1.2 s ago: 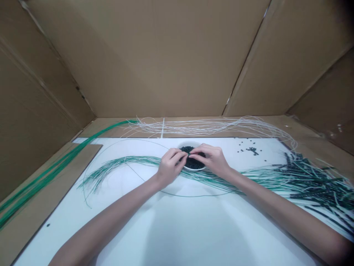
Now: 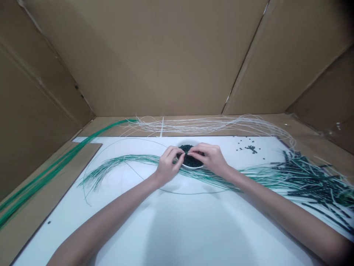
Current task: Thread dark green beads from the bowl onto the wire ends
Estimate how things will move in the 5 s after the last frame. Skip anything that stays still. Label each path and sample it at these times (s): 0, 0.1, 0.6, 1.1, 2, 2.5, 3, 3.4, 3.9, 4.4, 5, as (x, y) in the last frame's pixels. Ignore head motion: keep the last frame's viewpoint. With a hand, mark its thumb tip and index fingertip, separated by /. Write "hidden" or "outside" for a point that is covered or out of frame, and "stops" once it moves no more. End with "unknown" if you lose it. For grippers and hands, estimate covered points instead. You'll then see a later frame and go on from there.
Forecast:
right hand: (190, 154)/(189, 156) (191, 154)/(189, 154) (193, 153)/(187, 150) (192, 155)/(192, 154) (191, 155)/(191, 154) (191, 156)/(191, 154) (191, 155)/(191, 154) (191, 155)/(191, 154) (192, 155)/(191, 154) (192, 156)/(189, 151) (192, 156)/(190, 148)

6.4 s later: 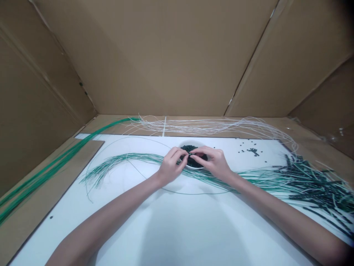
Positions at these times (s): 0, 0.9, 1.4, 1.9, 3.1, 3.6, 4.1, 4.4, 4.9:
thin green wire with beads: (187, 194) (189, 196) (190, 198) (192, 197) (194, 197) (195, 199) (196, 203) stops
left hand: (186, 157)/(189, 156) (186, 150)/(187, 150) (190, 155)/(189, 154) (197, 154)/(194, 156) (197, 149)/(197, 150) (199, 159)/(199, 155) (202, 160)/(202, 156) (204, 153)/(201, 153) (201, 152)/(198, 151)
right hand: (193, 157)/(190, 154) (203, 143)/(201, 147) (201, 148)/(200, 151) (207, 147)/(205, 149) (199, 147)/(197, 148) (205, 141)/(203, 144) (205, 143)/(204, 147) (202, 147)/(201, 150) (201, 147)/(201, 150)

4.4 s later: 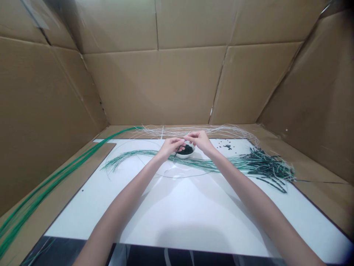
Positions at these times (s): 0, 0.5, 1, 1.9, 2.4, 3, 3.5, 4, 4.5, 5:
thin green wire with beads: (183, 177) (182, 177) (180, 177) (174, 177) (173, 178) (178, 178) stops
left hand: (186, 141)/(186, 143) (185, 141)/(184, 142) (182, 142)/(182, 143) (181, 135)/(181, 136) (185, 140)/(187, 139) (187, 136)/(179, 133) (188, 137)/(186, 137) (186, 137)/(184, 135) (180, 135)/(184, 139) (177, 142)/(176, 144)
right hand: (185, 137)/(186, 141) (185, 138)/(186, 141) (183, 138)/(184, 142) (186, 139)/(179, 136) (186, 138)/(188, 139) (186, 134)/(185, 137) (187, 133)/(187, 138) (189, 132)/(185, 137) (192, 132)/(193, 134) (195, 129)/(195, 129)

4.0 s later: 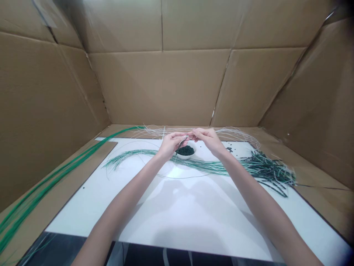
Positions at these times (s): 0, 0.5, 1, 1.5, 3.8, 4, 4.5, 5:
thin green wire with beads: (183, 177) (181, 179) (182, 179) (181, 179) (175, 178) (177, 178) (177, 178) hidden
bundle of beaded green wires: (210, 167) (210, 167) (210, 167) (210, 167) (210, 167) (210, 167) (210, 167) (202, 166)
left hand: (188, 137)/(186, 135) (182, 135)/(186, 139) (179, 142)/(178, 144) (180, 143)/(180, 145) unknown
right hand: (192, 132)/(187, 137) (194, 133)/(195, 135) (197, 130)/(198, 130) (189, 140)/(190, 130) (281, 165)/(281, 155) (279, 168)/(276, 150) (201, 180)/(199, 160) (201, 167)/(197, 165)

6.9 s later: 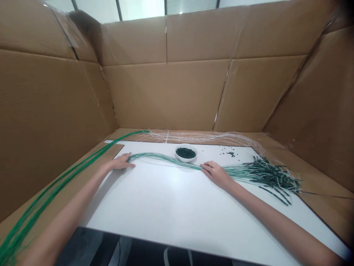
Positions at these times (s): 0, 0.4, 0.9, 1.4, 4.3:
left hand: (134, 164)/(130, 152) (131, 157)/(138, 154) (137, 157)/(138, 151) (147, 138)/(149, 137) unknown
right hand: (203, 169)/(199, 167) (203, 169)/(200, 167) (200, 170)/(197, 160) (175, 140)/(173, 140) unknown

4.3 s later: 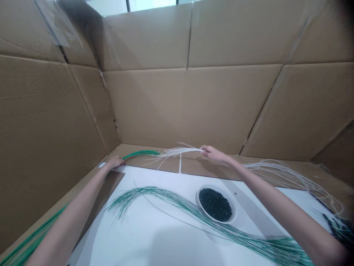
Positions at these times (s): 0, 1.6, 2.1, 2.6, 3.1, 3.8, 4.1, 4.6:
short white strand: hidden hidden (182, 150) (180, 140) (188, 177) (231, 200) (239, 214) (239, 215)
thin green wire: hidden hidden (134, 147) (157, 149) (170, 176) outside outside outside

